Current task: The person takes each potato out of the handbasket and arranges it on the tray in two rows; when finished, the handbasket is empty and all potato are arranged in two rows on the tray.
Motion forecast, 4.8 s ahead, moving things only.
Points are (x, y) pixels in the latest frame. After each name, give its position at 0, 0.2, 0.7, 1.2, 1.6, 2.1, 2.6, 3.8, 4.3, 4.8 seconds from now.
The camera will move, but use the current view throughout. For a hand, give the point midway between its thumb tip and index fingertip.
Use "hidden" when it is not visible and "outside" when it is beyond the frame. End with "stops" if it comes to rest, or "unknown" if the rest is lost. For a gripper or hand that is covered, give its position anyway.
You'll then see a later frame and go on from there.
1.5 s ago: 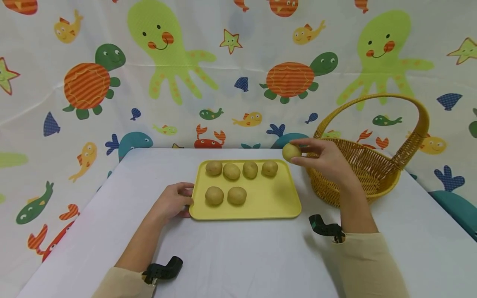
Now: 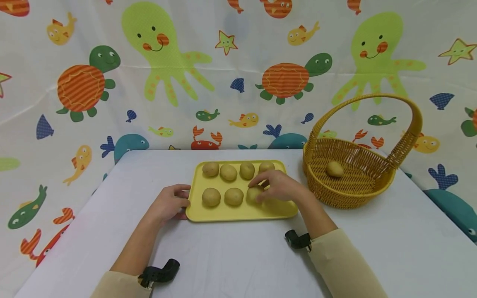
right hand: (249, 195) (247, 197) (249, 190) (255, 176) (268, 164) (287, 154) (312, 150) (329, 164) (332, 167) (330, 168)

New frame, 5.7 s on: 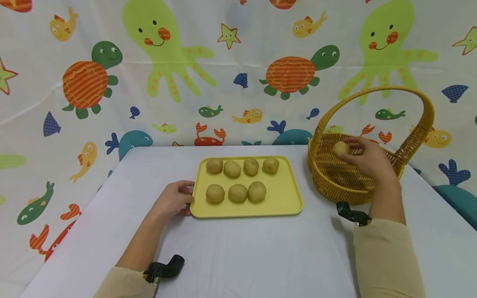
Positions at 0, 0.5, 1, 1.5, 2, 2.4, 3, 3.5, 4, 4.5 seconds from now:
small yellow-brown potato: (341, 149) (341, 143) (340, 140) (332, 139) (317, 144) (306, 149) (286, 165) (279, 183) (279, 189) (279, 189)
right hand: (338, 147) (337, 140) (336, 138) (331, 138) (316, 144) (305, 150) (283, 166) (277, 183) (275, 189) (272, 189)

